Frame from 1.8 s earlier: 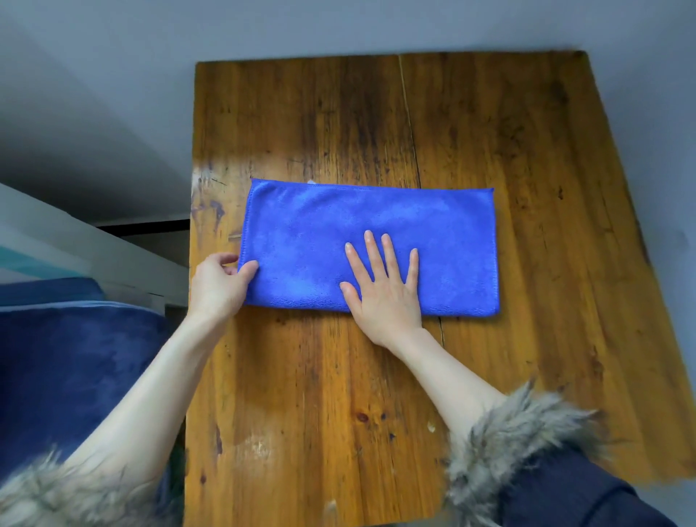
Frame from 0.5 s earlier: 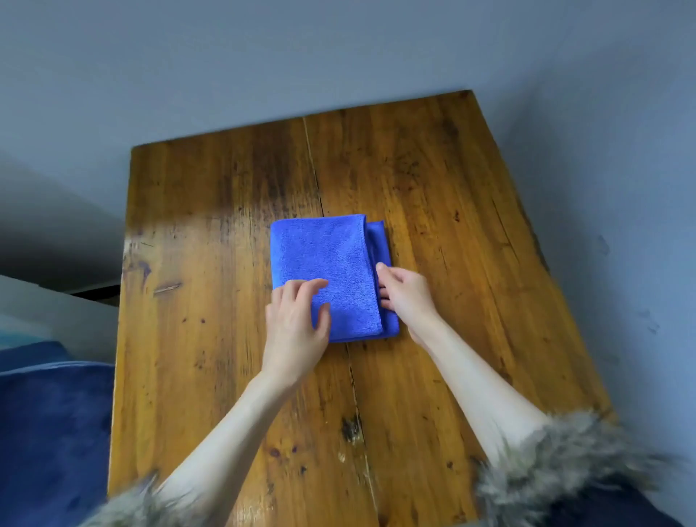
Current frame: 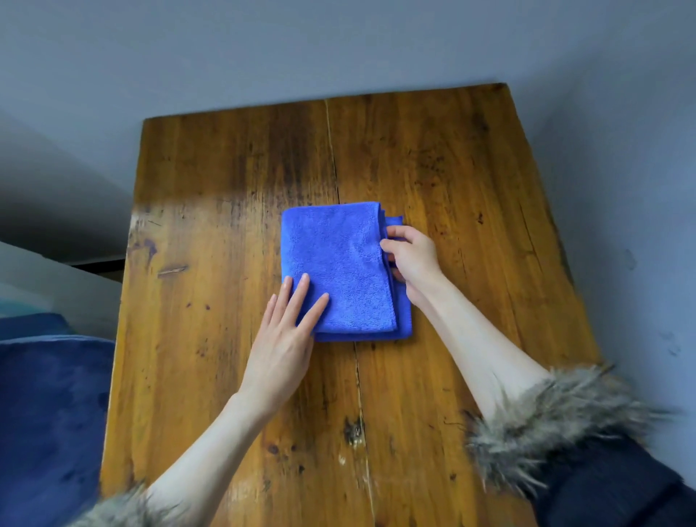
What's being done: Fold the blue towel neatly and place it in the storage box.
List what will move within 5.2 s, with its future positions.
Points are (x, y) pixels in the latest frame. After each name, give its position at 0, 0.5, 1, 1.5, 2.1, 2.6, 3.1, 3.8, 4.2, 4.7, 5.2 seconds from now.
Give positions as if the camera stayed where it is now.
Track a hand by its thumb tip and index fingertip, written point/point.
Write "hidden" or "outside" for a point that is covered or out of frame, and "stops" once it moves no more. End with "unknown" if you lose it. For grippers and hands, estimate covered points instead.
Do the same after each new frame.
blue microfiber towel: (341, 272) (343, 273) (350, 273) (350, 275) (352, 277) (352, 277) (350, 275) (340, 354) (272, 425) outside outside
left hand: (302, 332)/(320, 295) (311, 329)/(333, 294) (318, 336)/(344, 300) (291, 342)/(335, 296) (317, 260)/(331, 233) (348, 267)/(345, 233) (306, 297)/(304, 269) (295, 372)/(289, 335) (224, 448)/(216, 402) outside outside
right hand: (382, 244)/(377, 233) (356, 235)/(363, 241) (390, 242)/(396, 238) (391, 303)/(412, 278) (381, 264)/(396, 232) (372, 262)/(387, 228) (399, 281)/(410, 267) (382, 349)/(383, 341) (321, 395)/(323, 380) outside outside

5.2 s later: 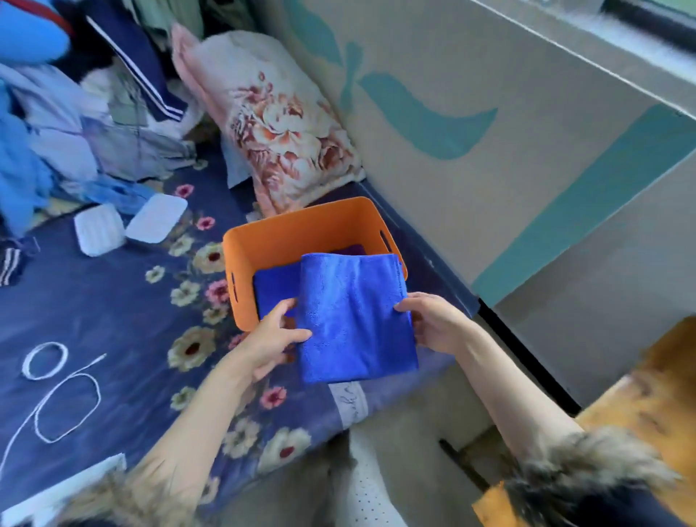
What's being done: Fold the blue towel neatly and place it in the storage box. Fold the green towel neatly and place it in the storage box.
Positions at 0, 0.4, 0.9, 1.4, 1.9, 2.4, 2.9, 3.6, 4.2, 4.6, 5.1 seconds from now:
blue microfiber towel: (356, 317) (314, 248) (288, 274) (286, 278) stops
left hand: (311, 335)/(308, 302) (285, 270)/(278, 247) (264, 298)/(255, 281) (286, 306)/(276, 269) (284, 318)/(274, 275) (296, 255)/(291, 239) (401, 241)/(418, 206) unknown
right hand: (392, 312)/(388, 303) (339, 244)/(339, 237) (310, 278)/(308, 273) (310, 286)/(318, 278) (307, 309)/(292, 273) (321, 253)/(323, 224) (438, 267)/(488, 223) unknown

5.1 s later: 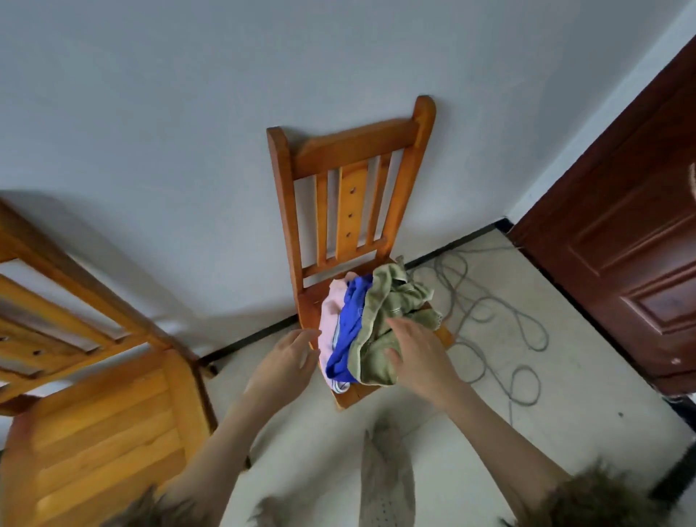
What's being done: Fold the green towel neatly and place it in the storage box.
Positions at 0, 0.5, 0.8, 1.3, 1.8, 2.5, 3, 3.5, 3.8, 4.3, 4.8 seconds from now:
green striped towel: (389, 317) (389, 317) (389, 317) (395, 304) (419, 275) (309, 301) hidden hidden hidden hidden hidden
left hand: (317, 346)/(321, 328) (357, 354)/(350, 340) (366, 347)/(353, 337) (373, 324)/(373, 322) (420, 237)/(425, 239) (167, 297)/(185, 281) unknown
right hand: (385, 341)/(385, 309) (399, 307)/(383, 293) (386, 314)/(376, 307) (386, 315)/(377, 306) (444, 217)/(439, 215) (280, 192)/(292, 189) unknown

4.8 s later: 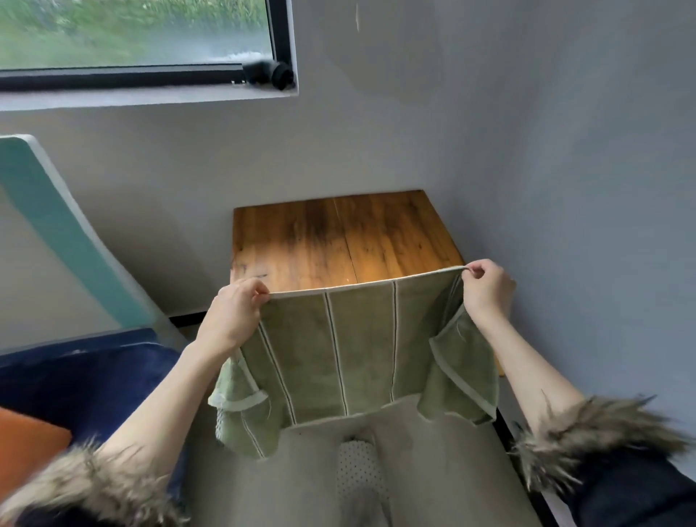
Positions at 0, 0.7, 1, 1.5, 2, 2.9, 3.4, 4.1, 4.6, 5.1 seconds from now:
green striped towel: (359, 353) (355, 282) (345, 292) (344, 292) (341, 290) (333, 291) (335, 291) (357, 293) (362, 291) (379, 288)
left hand: (261, 293)/(264, 296) (293, 249)/(297, 243) (288, 301)/(284, 291) (274, 318)/(269, 303) (272, 306)/(271, 303) (255, 277)/(250, 265) (306, 278)/(304, 263) (392, 299)/(391, 284) (393, 295)/(390, 286) (428, 279)/(429, 272)
right hand: (471, 268)/(468, 267) (409, 234)/(408, 232) (345, 280)/(348, 269) (304, 297)/(314, 276) (304, 294)/(315, 276) (303, 282)/(313, 267) (343, 287)/(350, 268) (447, 278)/(449, 266) (440, 273)/(441, 270) (488, 302)/(502, 303)

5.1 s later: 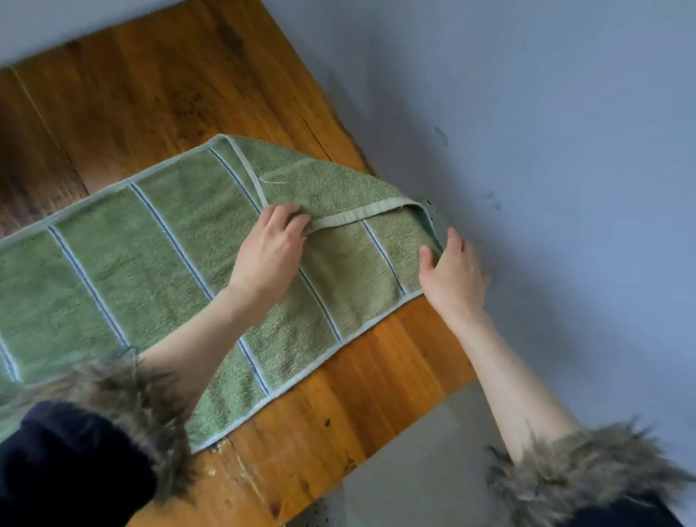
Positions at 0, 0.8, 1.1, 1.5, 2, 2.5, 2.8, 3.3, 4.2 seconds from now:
green striped towel: (201, 293) (260, 299) (214, 322) (3, 441) outside (2, 422) (11, 405) (51, 348) (45, 368)
left hand: (300, 234)/(301, 213) (289, 91)/(293, 86) (206, 125)/(223, 115) outside outside outside outside (28, 471)/(36, 417) outside
right hand: (425, 243)/(449, 229) (527, 186)/(511, 193) (486, 198)/(481, 195) (205, 324)/(188, 323) outside outside/(40, 447) (60, 478)/(90, 406) (179, 359)/(159, 300) (217, 454)/(216, 480)

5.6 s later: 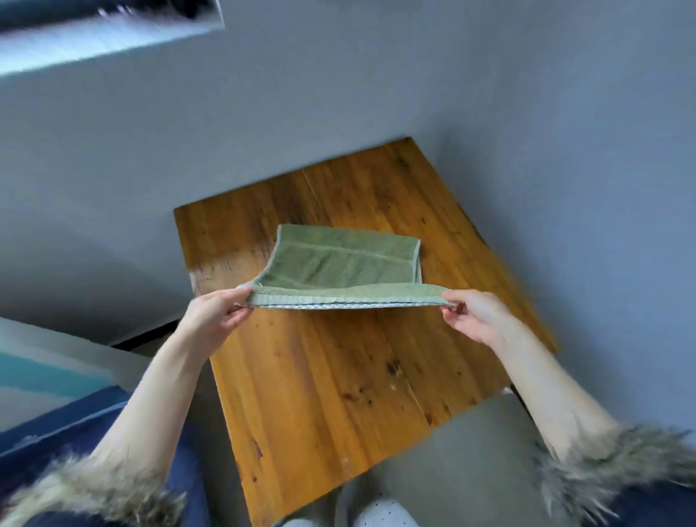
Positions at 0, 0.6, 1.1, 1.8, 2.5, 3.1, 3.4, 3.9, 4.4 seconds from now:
green striped towel: (346, 277) (304, 244) (292, 207) (300, 203) (303, 210) (307, 199) (294, 212) (264, 192) (284, 264)
left hand: (250, 290)/(251, 291) (130, 126)/(122, 130) (100, 113)/(96, 111) (81, 92)/(70, 135) (120, 143)/(124, 129) (120, 146)/(108, 147) (101, 143)/(89, 141) (97, 112)/(90, 116) (187, 302)/(191, 297)
right hand: (438, 300)/(439, 300) (473, 138)/(480, 133) (460, 101)/(457, 80) (482, 54)/(464, 72) (478, 43)/(458, 54) (474, 53)/(458, 61) (448, 49)/(435, 71) (379, 67)/(380, 74) (386, 229)/(384, 229)

